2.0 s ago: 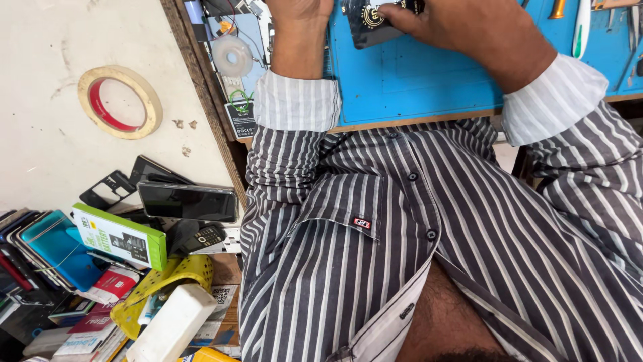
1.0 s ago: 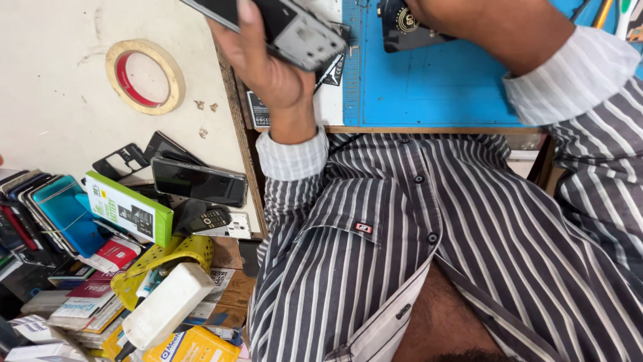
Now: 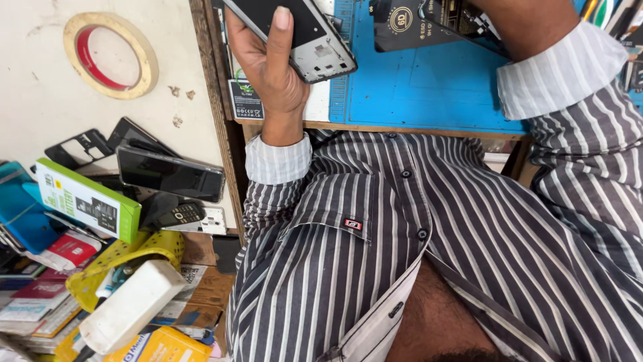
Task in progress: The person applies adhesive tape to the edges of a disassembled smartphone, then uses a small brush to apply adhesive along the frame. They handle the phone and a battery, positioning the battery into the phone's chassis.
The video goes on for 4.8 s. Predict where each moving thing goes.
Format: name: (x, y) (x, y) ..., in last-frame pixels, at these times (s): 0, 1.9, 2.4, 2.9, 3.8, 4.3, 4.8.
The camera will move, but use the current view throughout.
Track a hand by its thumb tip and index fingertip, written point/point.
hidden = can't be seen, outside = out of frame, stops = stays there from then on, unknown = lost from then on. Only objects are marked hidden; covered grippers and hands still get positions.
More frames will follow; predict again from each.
opened smartphone with exposed battery: (296, 28) (293, 36) (302, 31) (348, 29) (343, 36) (387, 20) (385, 17)
black plastic phone frame: (462, 20) hidden hidden (540, 24) stops
black and silver motherboard cover: (484, 25) hidden hidden hidden (526, 14) stops
left hand: (283, 19)/outside (271, 22)/(256, 2) (283, 16)/outside (297, 11)/outside (300, 11)/outside outside outside

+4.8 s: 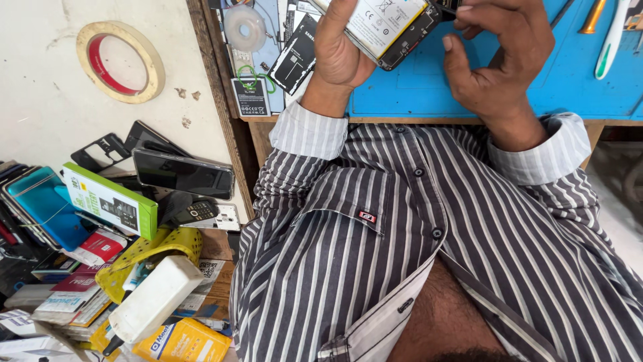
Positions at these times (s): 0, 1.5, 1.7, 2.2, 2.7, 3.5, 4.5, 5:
opened smartphone with exposed battery: (380, 15) (387, 13) (386, 7) outside outside (374, 2) (368, 6) outside
black plastic phone frame: (528, 14) (528, 14) (528, 14) (528, 14) outside (575, 22) (511, 45) (479, 73)
black and silver motherboard cover: (514, 4) (514, 4) (514, 4) (514, 4) outside (498, 5) (493, 8) (493, 8)
left hand: outside (411, 14)/(416, 1) (408, 4)/outside outside outside (402, 1)/outside (391, 4)/outside outside
right hand: (448, 30)/(465, 10) (419, 49)/(430, 2) (400, 61)/(406, 16) (513, 63)/outside (537, 48)/(575, 1) (548, 22)/(558, 11) (576, 30)/(565, 32) unknown

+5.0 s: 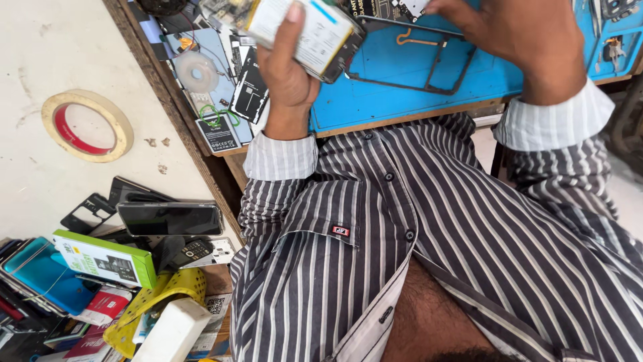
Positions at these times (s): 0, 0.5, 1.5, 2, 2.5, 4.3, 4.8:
opened smartphone with exposed battery: (288, 25) (318, 30) (330, 30) (348, 27) (353, 35) (362, 54) (361, 57)
black and silver motherboard cover: (412, 7) outside outside outside (310, 2) (352, 22) (352, 27)
left hand: (293, 17)/outside (338, 33)/outside (352, 41)/outside (366, 54)/outside (367, 55)/outside (356, 24)/(370, 19) (371, 33)/(374, 28)

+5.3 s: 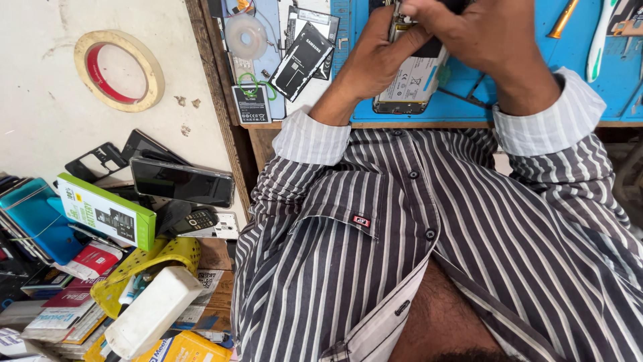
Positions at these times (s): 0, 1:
black and silver motherboard cover: (417, 18) (430, 16)
left hand: (429, 25)/(436, 23) (408, 15)/(446, 7)
right hand: (430, 1)/(433, 7) outside/(460, 5)

